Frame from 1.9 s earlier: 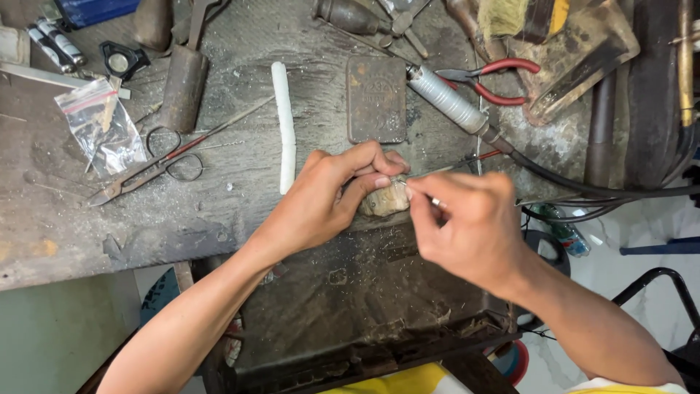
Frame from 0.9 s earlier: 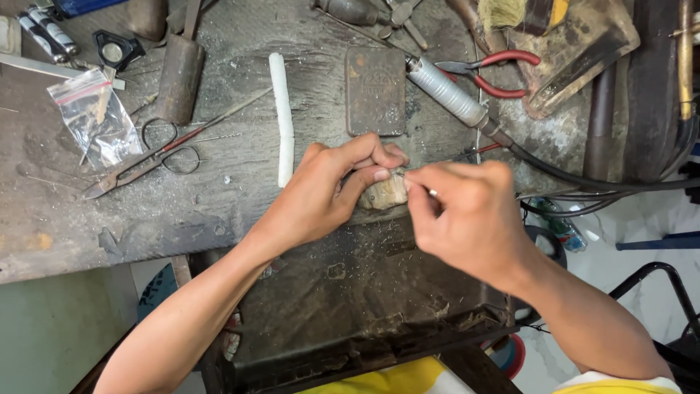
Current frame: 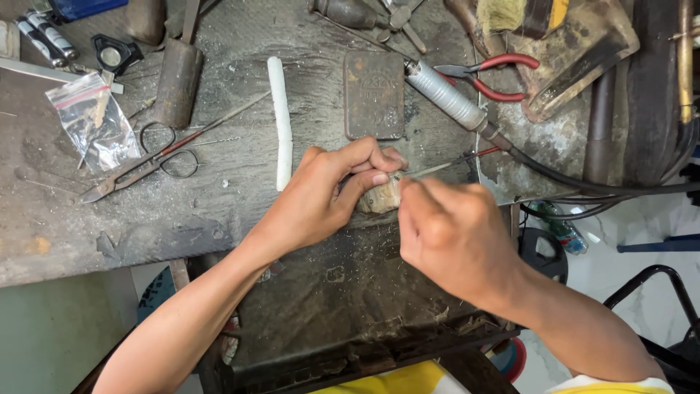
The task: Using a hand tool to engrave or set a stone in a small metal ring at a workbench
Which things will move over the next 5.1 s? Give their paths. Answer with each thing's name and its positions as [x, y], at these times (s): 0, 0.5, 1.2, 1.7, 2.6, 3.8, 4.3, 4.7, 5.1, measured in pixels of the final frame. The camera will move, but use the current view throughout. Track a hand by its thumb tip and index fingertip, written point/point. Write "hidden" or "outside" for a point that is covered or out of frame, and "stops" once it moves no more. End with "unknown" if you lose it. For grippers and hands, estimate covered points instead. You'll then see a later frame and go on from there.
wooden-handled engraving tool: [433, 200] [433, 202] [436, 199] [430, 200] hidden [431, 194] [444, 192] [454, 190] [443, 197]
left hand: [383, 177]/[385, 176] [384, 175]/[384, 177] [384, 173]/[383, 176] [383, 175]/[383, 176] [382, 177]/[382, 178] [386, 177]/[386, 178] [387, 178]/[387, 179] [386, 170]/[400, 167] [387, 161]/[399, 157]
right hand: [409, 189]/[404, 189] [415, 185]/[403, 173] [415, 181]/[404, 178] [412, 185]/[406, 182] [411, 188]/[407, 196] [413, 181]/[403, 198] [424, 185]/[405, 186] [432, 170]/[428, 159] [419, 175]/[415, 164]

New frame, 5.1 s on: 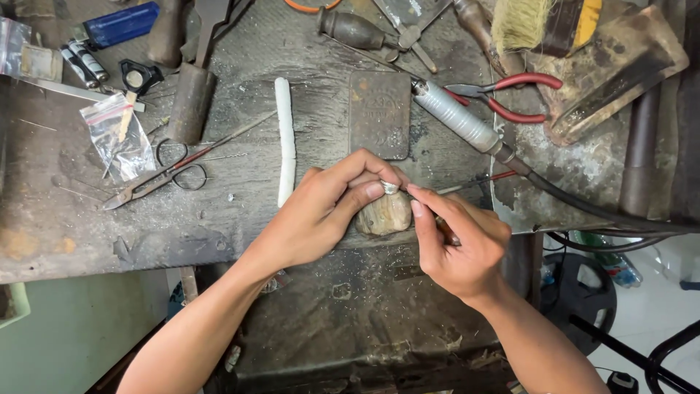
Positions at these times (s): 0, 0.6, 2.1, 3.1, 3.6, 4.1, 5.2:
left hand: [380, 185]/[396, 181] [383, 187]/[397, 184] [384, 193]/[378, 196] [383, 197]/[379, 198] stops
right hand: [417, 200]/[413, 188] [420, 202]/[417, 187] [415, 207]/[406, 201] [414, 208]/[411, 214] [415, 208]/[406, 210] [415, 209]/[407, 209] [417, 205]/[431, 241]

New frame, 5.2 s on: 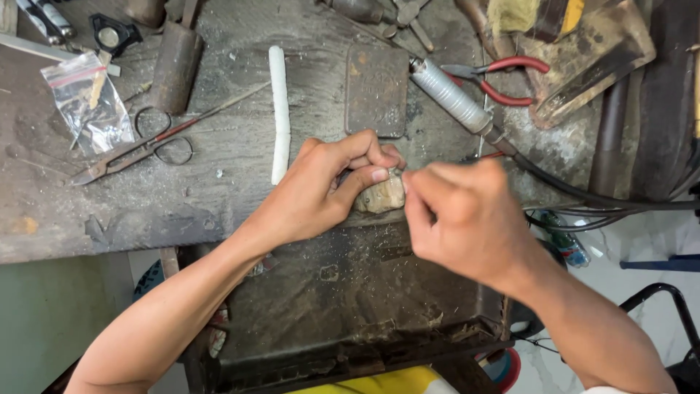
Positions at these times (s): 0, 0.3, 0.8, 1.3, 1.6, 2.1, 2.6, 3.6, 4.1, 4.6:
right hand: [415, 181]/[429, 215] [414, 181]/[429, 211] [421, 181]/[418, 210] [410, 186]/[414, 196] [412, 185]/[400, 176] [412, 185]/[406, 174] [412, 183]/[405, 177] [408, 182]/[403, 184] [409, 183]/[424, 209] [409, 182]/[419, 208]

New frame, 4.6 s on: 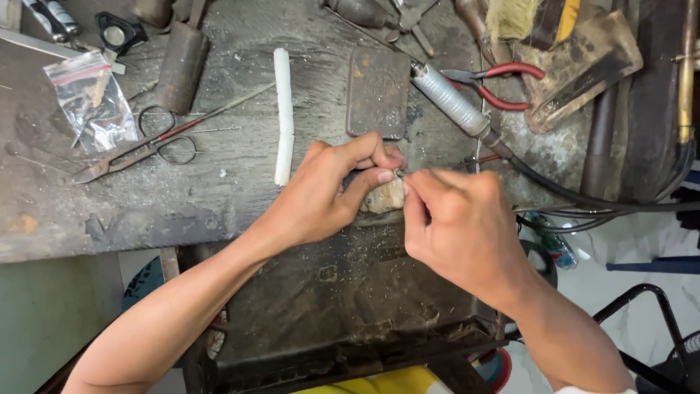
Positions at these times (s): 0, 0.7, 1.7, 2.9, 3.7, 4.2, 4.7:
wooden-handled engraving tool: hidden [442, 183] [440, 199] [442, 195] [442, 194] [444, 188] [438, 193]
left hand: [388, 172]/[380, 176] [390, 174]/[382, 175] [390, 165]/[395, 169] [392, 169]/[392, 171] [391, 170]/[390, 172] stops
right hand: [412, 184]/[422, 209] [419, 175]/[411, 189] [415, 183]/[405, 171] [416, 181]/[405, 174] [414, 179]/[403, 173] [412, 177]/[404, 177] [412, 177]/[409, 183]

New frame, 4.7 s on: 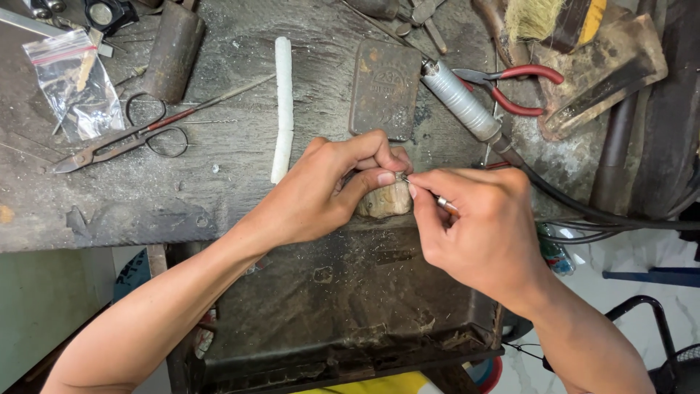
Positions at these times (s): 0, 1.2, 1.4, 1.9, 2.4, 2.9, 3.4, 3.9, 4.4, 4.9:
right hand: [416, 183]/[412, 189] [417, 184]/[404, 190] [417, 188]/[411, 196] [415, 187]/[426, 217] [418, 187]/[415, 197] [422, 185]/[409, 206] [413, 189]/[433, 226] [418, 185]/[413, 208] [416, 192]/[429, 225] [421, 196]/[410, 184]

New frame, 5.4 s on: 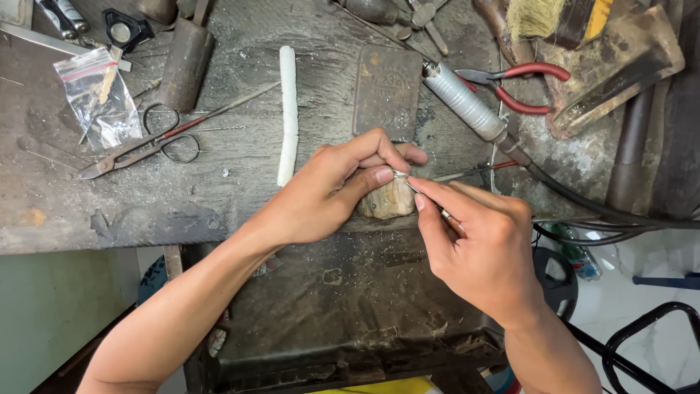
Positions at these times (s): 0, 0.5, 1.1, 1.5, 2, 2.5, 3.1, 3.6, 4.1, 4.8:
wooden-handled engraving tool: [445, 212] [444, 210] [444, 209] [441, 205] [441, 201] [441, 198] [440, 199] [439, 200] [439, 203] [438, 207]
left hand: [391, 172]/[403, 176] [391, 178]/[398, 177] [395, 177]/[391, 179] [392, 177]/[387, 180] stops
right hand: [423, 192]/[409, 183] [420, 190]/[410, 185] [418, 190]/[409, 188] [419, 192]/[413, 192] [414, 190]/[421, 209] [420, 185]/[420, 200] [424, 191]/[417, 214] [422, 188]/[415, 211] [420, 187]/[422, 217] [420, 190]/[417, 209]

